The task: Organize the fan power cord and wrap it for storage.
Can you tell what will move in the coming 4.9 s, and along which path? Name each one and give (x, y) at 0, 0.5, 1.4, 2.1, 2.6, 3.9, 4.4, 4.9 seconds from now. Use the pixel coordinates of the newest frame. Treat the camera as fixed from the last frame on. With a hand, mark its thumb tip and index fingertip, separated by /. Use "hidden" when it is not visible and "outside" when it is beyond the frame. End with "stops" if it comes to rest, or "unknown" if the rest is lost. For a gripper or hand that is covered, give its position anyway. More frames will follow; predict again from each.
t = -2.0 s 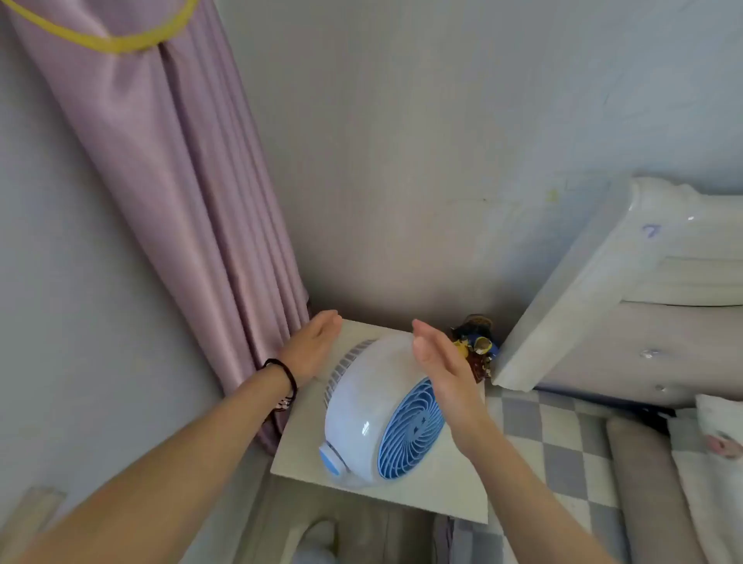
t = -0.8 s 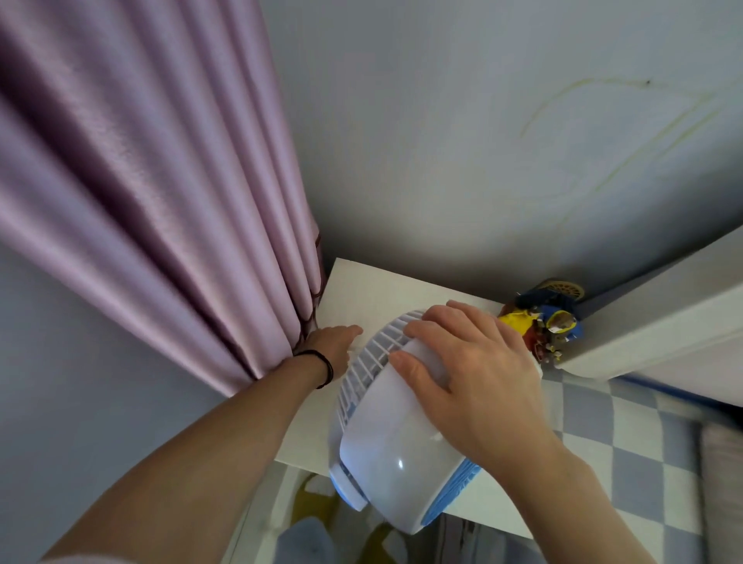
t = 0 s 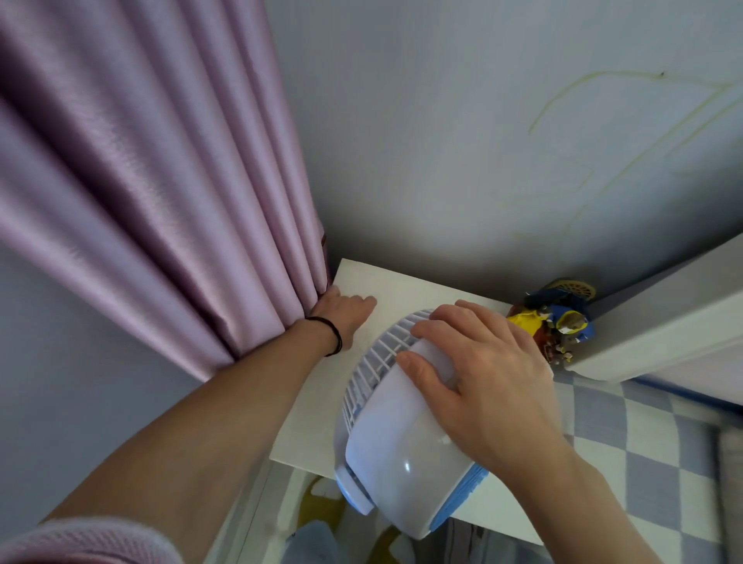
white power cord: hidden (377, 302) (415, 225) (380, 189) outside (587, 153) (421, 204) (336, 234)
left hand: (346, 317)/(367, 304) (356, 257)/(389, 258) (382, 170)/(395, 171) (481, 87)/(531, 98) outside outside outside (348, 5)/(385, 113)
right hand: (403, 348)/(410, 335) (406, 353)/(412, 346) (419, 271)/(412, 244) (501, 223)/(537, 128) (552, 205)/(547, 218) (716, 224)/(671, 185) (452, 187)/(412, 147) (424, 142)/(391, 147)

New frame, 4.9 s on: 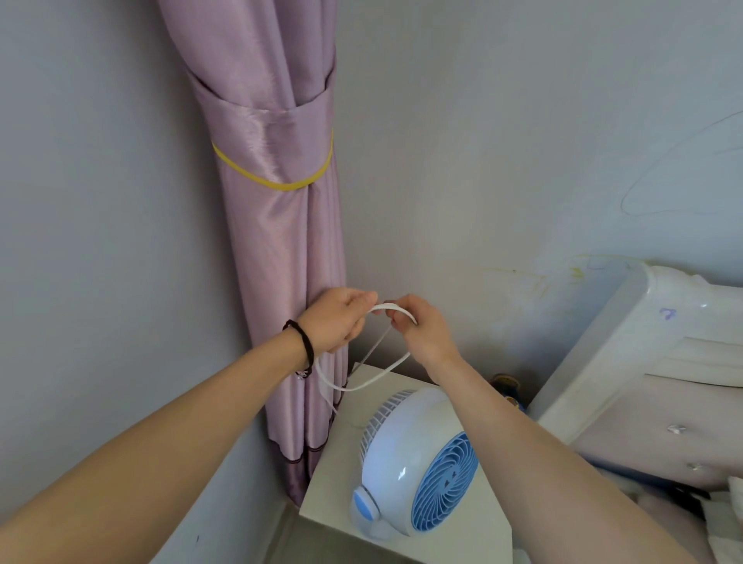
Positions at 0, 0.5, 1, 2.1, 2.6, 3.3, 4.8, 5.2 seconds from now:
white power cord: (366, 343) (365, 333) (369, 330) (406, 295) (429, 272) (414, 312) (366, 412) (358, 409)
left hand: (373, 291)/(381, 314) (363, 284)/(370, 307) (372, 280)/(381, 302) (350, 249)/(368, 273) (377, 251)/(388, 271) (400, 273)/(407, 294) (408, 362)/(404, 377) (361, 362)/(358, 346)
right hand: (395, 311)/(384, 312) (378, 296)/(371, 293) (390, 297)/(375, 288) (439, 284)/(447, 281) (587, 303)/(574, 302) (532, 355)/(533, 360) (405, 378)/(398, 325) (415, 383)/(404, 388)

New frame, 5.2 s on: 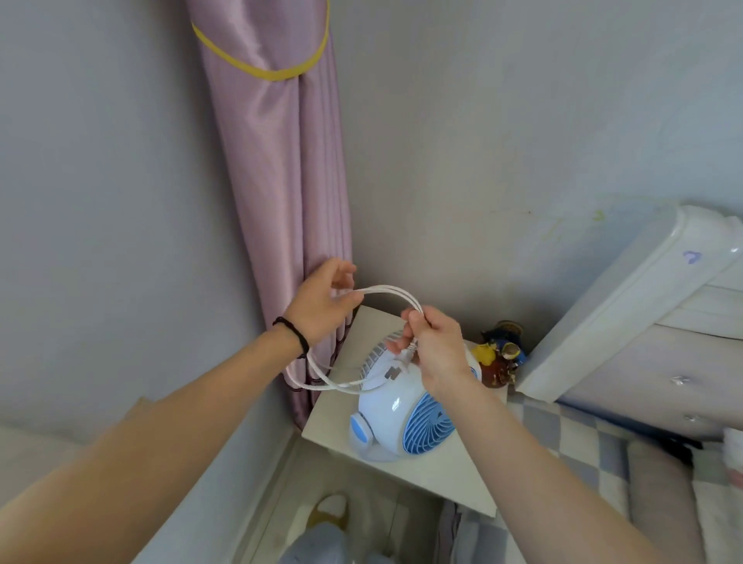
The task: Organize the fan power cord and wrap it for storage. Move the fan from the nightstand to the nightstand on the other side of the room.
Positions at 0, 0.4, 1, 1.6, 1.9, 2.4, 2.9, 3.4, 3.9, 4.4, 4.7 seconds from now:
white and blue desk fan: (409, 405) (409, 405) (409, 405) (409, 405) (409, 405) (409, 405) (409, 405) (409, 405) (409, 405) (413, 412) (392, 400)
white power cord: (354, 337) (347, 339) (323, 359) (316, 383) (327, 376) (340, 352) (365, 312) (354, 341) (343, 382) (328, 425) (311, 416)
left hand: (359, 293)/(357, 277) (316, 339)/(300, 346) (307, 366)/(292, 370) (298, 374)/(297, 361) (306, 366)/(315, 328) (329, 331)/(330, 325) (347, 322)/(341, 320) (348, 352)/(340, 349) (337, 395)/(330, 399) (317, 432)/(311, 433) (326, 430)/(303, 411)
right hand: (413, 316)/(401, 320) (362, 382)/(364, 374) (310, 428)/(304, 425) (318, 337)/(324, 353) (342, 333)/(327, 340) (343, 320)/(346, 318) (399, 305)/(392, 303) (456, 304)/(449, 306) (390, 468)/(382, 474) (381, 467)/(373, 463) (362, 457)/(354, 465)

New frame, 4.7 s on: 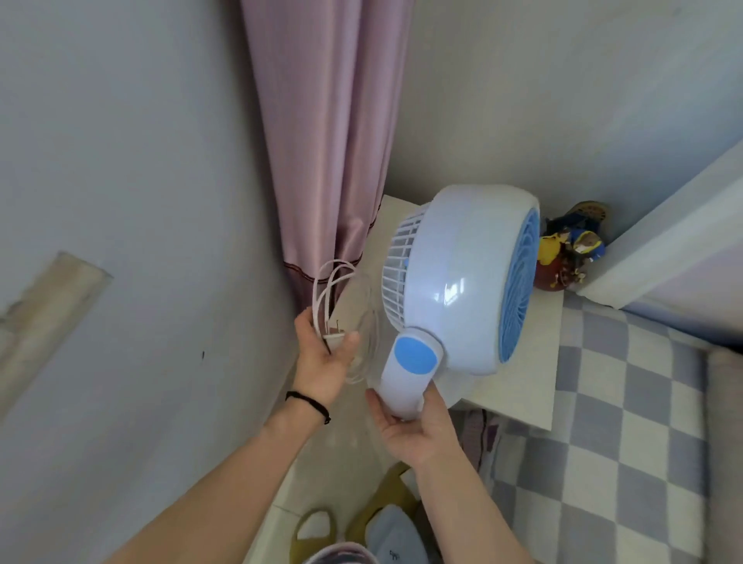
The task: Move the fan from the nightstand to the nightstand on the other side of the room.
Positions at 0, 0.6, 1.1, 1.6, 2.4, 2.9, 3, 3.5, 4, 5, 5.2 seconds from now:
white and blue desk fan: (455, 291) (442, 262) (436, 251) (536, 249) hidden hidden hidden hidden hidden hidden hidden
white power cord: (340, 314) (355, 267) (352, 274) (418, 240) hidden hidden hidden hidden hidden hidden hidden
left hand: (362, 331)/(328, 308) (413, 345)/(364, 282) (403, 324)/(364, 265) (477, 328)/(430, 230) unknown
right hand: (407, 364)/(393, 373) (395, 345)/(372, 359) (466, 319)/(451, 319) (535, 347)/(521, 333) unknown

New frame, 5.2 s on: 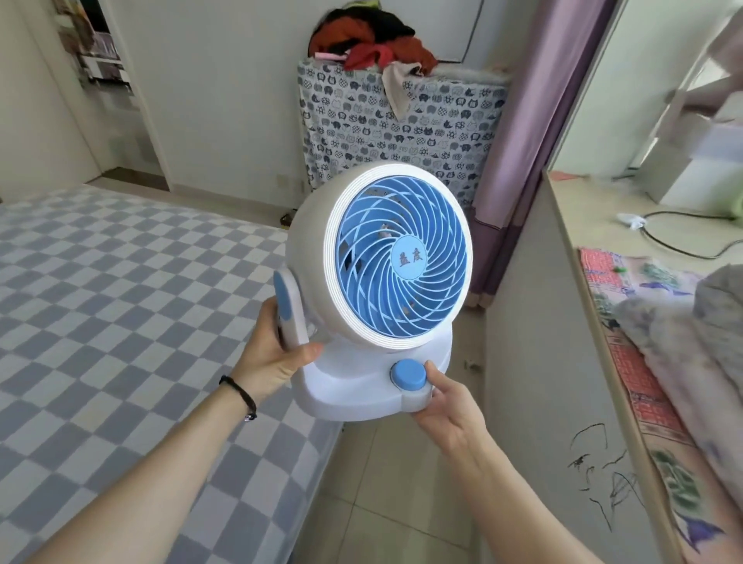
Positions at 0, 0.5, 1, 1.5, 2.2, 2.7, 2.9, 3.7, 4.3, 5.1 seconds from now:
white and blue desk fan: (377, 284) (424, 232) (423, 183) (447, 157) (440, 128) (412, 113) (406, 106) (340, 108) (280, 97) (203, 87)
left hand: (322, 347)/(302, 304) (382, 259)/(372, 236) (384, 198)/(379, 185) (423, 171)/(414, 157) (424, 142)/(414, 133) (406, 123)/(391, 113) (404, 121)/(387, 112) (344, 120)/(327, 111) (285, 106)/(263, 100) (207, 94)/(186, 88)
right hand: (416, 362)/(403, 355) (444, 295)/(436, 294) (433, 235)/(429, 234) (460, 198)/(454, 199) (454, 150)/(446, 162) (425, 136)/(418, 143) (423, 123)/(416, 132) (356, 131)/(354, 129) (299, 121)/(297, 118) (225, 110)/(222, 110)

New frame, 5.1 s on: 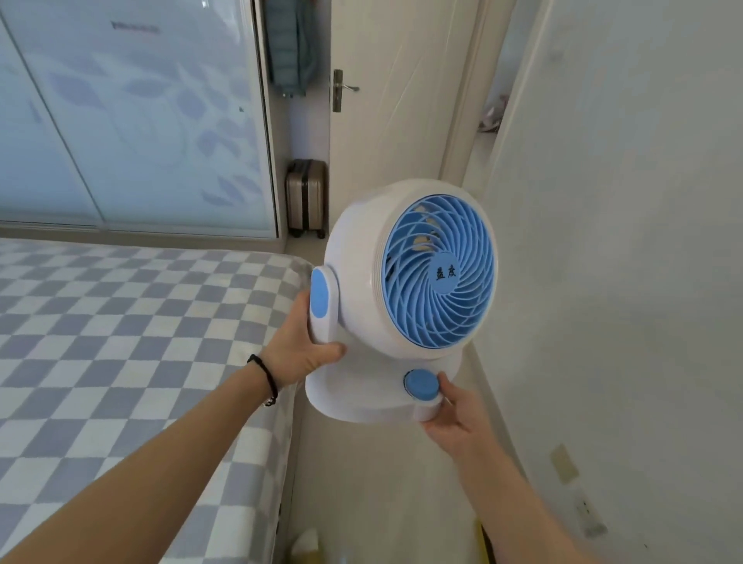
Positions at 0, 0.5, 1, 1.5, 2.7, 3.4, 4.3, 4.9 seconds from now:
white and blue desk fan: (404, 295) (384, 209) (385, 172) (367, 150) (276, 114) (191, 105) (101, 95) (12, 88)
left hand: (350, 345)/(335, 286) (341, 227)/(335, 202) (363, 184)/(351, 169) (348, 164)/(338, 149) (276, 126)/(261, 118) (196, 116)/(176, 110) (113, 105)/(88, 99) (20, 98)/outside
right hand: (430, 371)/(420, 366) (399, 268)/(391, 266) (401, 215)/(397, 214) (381, 186)/(377, 183) (296, 139)/(295, 136) (217, 130)/(213, 130) (132, 119)/(132, 117) (51, 111)/(50, 109)

